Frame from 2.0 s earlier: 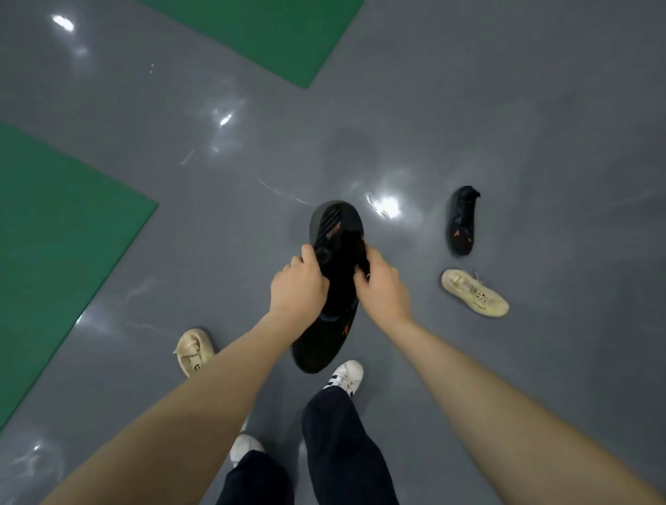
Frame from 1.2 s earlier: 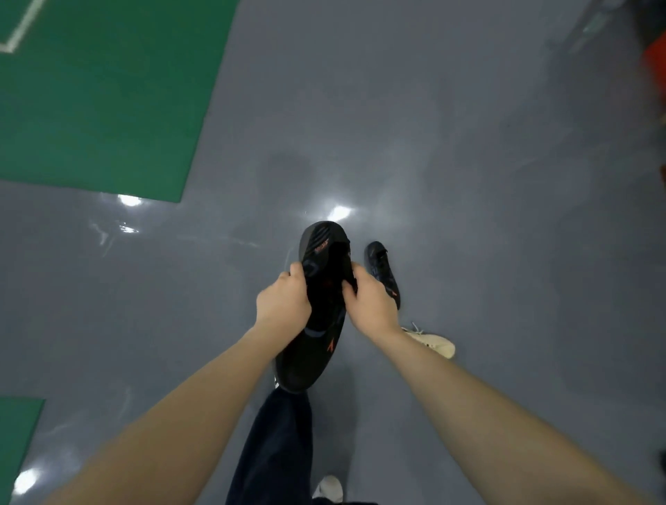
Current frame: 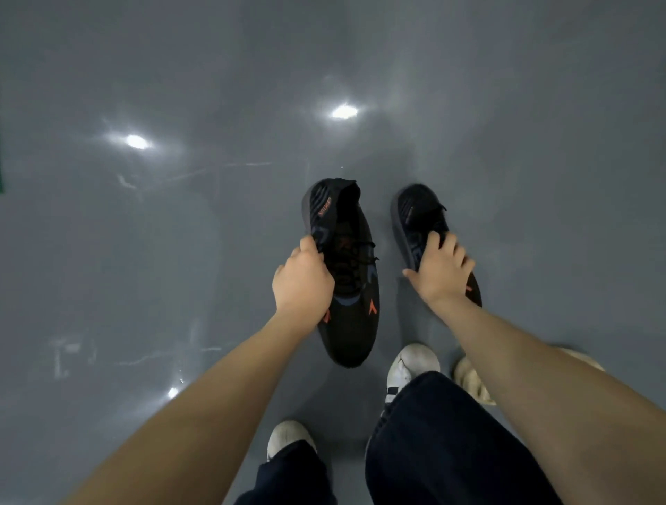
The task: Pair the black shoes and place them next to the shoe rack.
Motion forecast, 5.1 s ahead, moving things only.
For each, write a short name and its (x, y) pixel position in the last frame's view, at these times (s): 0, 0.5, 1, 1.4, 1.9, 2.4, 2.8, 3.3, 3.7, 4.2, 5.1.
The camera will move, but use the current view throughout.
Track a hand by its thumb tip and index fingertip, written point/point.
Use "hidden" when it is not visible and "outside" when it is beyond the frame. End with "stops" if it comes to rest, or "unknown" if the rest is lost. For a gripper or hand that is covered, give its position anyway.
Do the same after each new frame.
black shoe with orange marks: (343, 273) (346, 246) (512, 24) hidden hidden hidden hidden hidden hidden hidden hidden
black shoe with orange marks: (432, 245) (466, 217) hidden hidden hidden hidden hidden hidden hidden hidden hidden
left hand: (315, 251)/(311, 248) (304, 211)/(303, 201) unknown
right hand: (408, 269)/(433, 238) (465, 235)/(463, 203) unknown

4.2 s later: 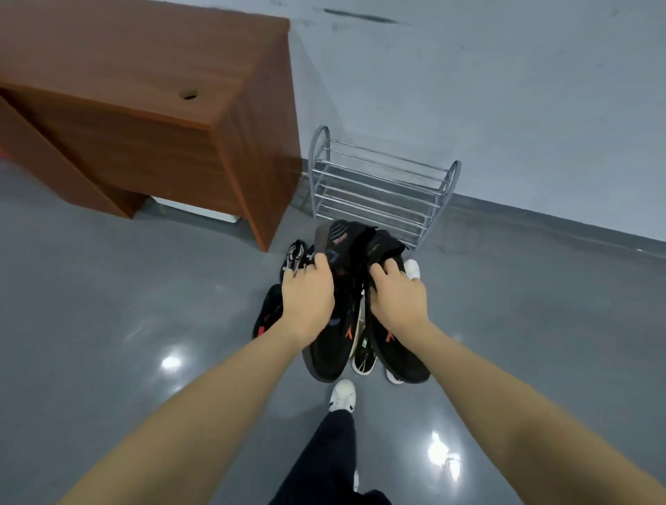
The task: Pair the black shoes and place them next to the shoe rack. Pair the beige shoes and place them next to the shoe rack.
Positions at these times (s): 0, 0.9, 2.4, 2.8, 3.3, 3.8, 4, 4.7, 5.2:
black shoe with orange marks: (337, 302) (432, 248) (432, 307) (430, 303) (427, 305) (427, 305) (427, 305) (427, 305) hidden
black shoe with orange marks: (393, 307) (480, 249) (463, 306) (457, 301) (455, 306) (455, 306) (455, 306) (455, 306) hidden
left hand: (317, 276)/(318, 256) (450, 207)/(450, 197) (439, 282)/(439, 283) (442, 292)/(436, 282) (458, 267)/(454, 265) (455, 227)/(449, 226) (446, 231)/(439, 227) (471, 473)/(444, 454) outside
right hand: (376, 285)/(377, 272) (490, 221)/(489, 212) (465, 288)/(465, 283) (457, 290)/(460, 285) (480, 268)/(479, 268) (480, 230)/(477, 233) (477, 227)/(473, 229) (465, 388)/(459, 390) outside

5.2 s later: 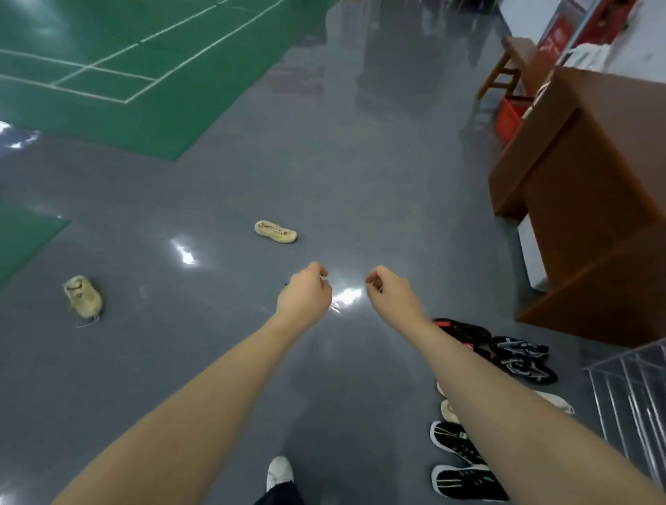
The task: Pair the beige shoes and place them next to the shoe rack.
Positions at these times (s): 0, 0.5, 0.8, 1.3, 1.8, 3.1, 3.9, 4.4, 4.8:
beige shoe with round black logo: (83, 298) (83, 298) (83, 298) (83, 298) (83, 298) (93, 291) (93, 194) (127, 140) (159, 116)
left hand: (320, 277)/(322, 271) (188, 223)/(191, 221) (155, 185)/(158, 185) (71, 175)/(76, 176) outside (70, 287)/(71, 285) (65, 184)/(66, 181) (103, 124)/(106, 124) (143, 95)/(141, 97)
right hand: (371, 284)/(368, 284) (232, 227)/(232, 230) (199, 181)/(199, 184) (112, 168)/(114, 172) (31, 193)/(31, 195) (93, 274)/(95, 275) (94, 177)/(93, 176) (126, 124)/(129, 125) (164, 101)/(168, 104)

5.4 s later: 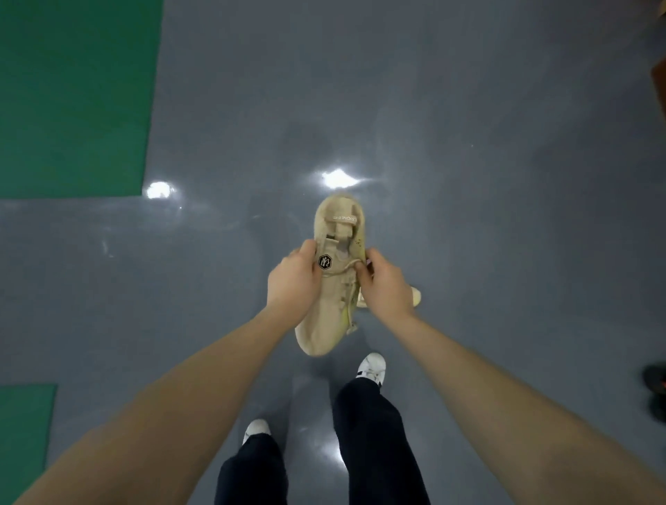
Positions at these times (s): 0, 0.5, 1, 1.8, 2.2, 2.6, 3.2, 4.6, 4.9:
beige shoe with round black logo: (333, 276) (335, 268) (336, 274) (368, 241) (469, 214) outside hidden hidden hidden
beige shoe with yellow trim: (390, 298) (390, 298) (384, 294) (415, 272) (503, 264) (657, 378) outside outside outside
left hand: (307, 262)/(307, 265) (314, 260)/(315, 257) (322, 271)/(323, 252) (343, 236)/(356, 197) (419, 200)/(453, 143) (585, 247)/outside outside outside outside
right hand: (357, 260)/(360, 265) (382, 273)/(380, 267) (370, 291)/(366, 282) (429, 257)/(432, 238) (536, 242)/(557, 199) outside unknown

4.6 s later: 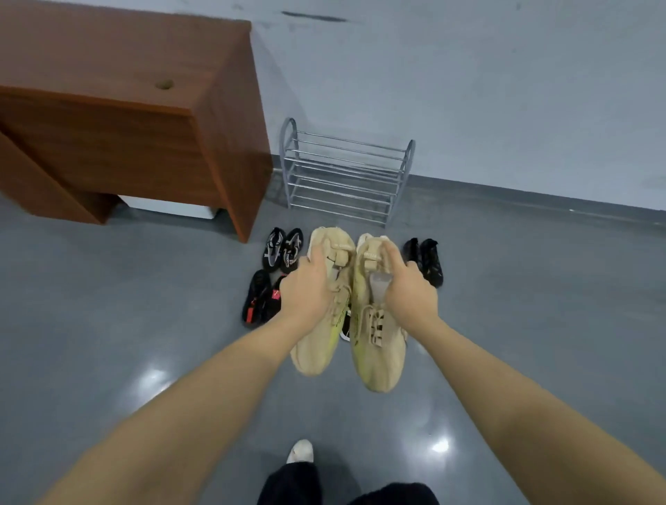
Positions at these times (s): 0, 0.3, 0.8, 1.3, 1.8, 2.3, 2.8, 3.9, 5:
beige shoe with round black logo: (325, 302) (410, 254) (471, 229) (450, 241) (419, 275) (402, 287) (418, 293) (438, 293) (405, 295)
beige shoe with yellow trim: (378, 312) (452, 269) (503, 241) (477, 251) (447, 292) (422, 306) (422, 312) (422, 312) (420, 307)
left hand: (321, 283)/(317, 247) (403, 243)/(394, 216) (459, 221)/(448, 200) (435, 235)/(430, 221) (407, 271)/(405, 259) (392, 279)/(392, 269) (412, 281)/(418, 275) (436, 295)/(427, 290) (393, 293)/(391, 282)
right hand: (394, 276)/(386, 238) (472, 243)/(459, 208) (517, 218)/(501, 193) (490, 233)/(476, 213) (447, 276)/(441, 267) (413, 309)/(407, 306) (427, 283)/(433, 268) (444, 299)/(447, 296) (419, 308)/(429, 300)

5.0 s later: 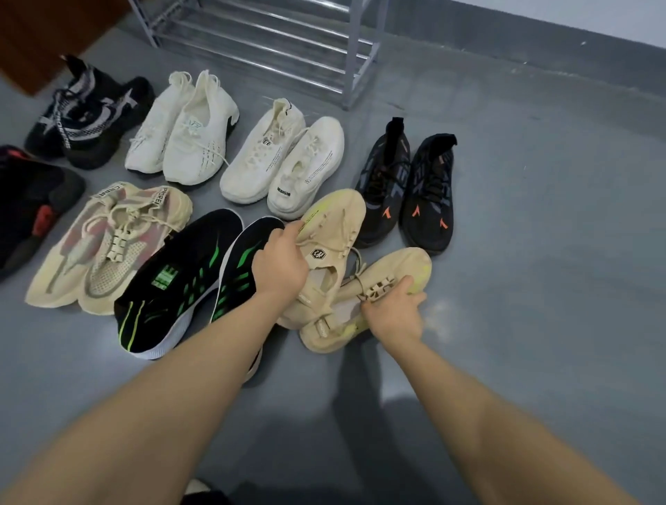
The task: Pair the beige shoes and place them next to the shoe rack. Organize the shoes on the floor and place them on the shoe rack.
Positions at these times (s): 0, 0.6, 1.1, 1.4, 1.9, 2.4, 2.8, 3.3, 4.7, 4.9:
beige shoe with round black logo: (323, 258) (354, 319) (349, 322) (348, 322) (338, 320) stops
beige shoe with yellow trim: (366, 300) (405, 345) (405, 343) (402, 351) (364, 311) stops
black sneaker with green stripes: (243, 286) (243, 286) (243, 286) (243, 286) (251, 297) (246, 288) (170, 250) (100, 237) (211, 281) (212, 283)
black sneaker with green stripes and tongue label: (177, 282) (177, 282) (177, 282) (177, 282) (177, 282) (177, 282) (182, 283) (189, 284) (252, 306) (252, 307)
left hand: (291, 246)/(298, 217) (327, 314)/(328, 290) (331, 312)/(325, 294) (325, 292)/(319, 273) (239, 293)/(217, 276) (207, 301)/(200, 276) (115, 259)/(108, 233) (31, 246)/(36, 228) (173, 286)/(176, 258) (180, 291)/(180, 268)
right hand: (365, 303)/(400, 286) (422, 340)/(419, 297) (408, 328)/(412, 298) (387, 282)/(389, 271) (278, 284)/(252, 261) (280, 291)/(259, 283) (198, 247)/(176, 238) (168, 318)/(165, 294) (265, 325)/(251, 325) (264, 331)/(251, 325)

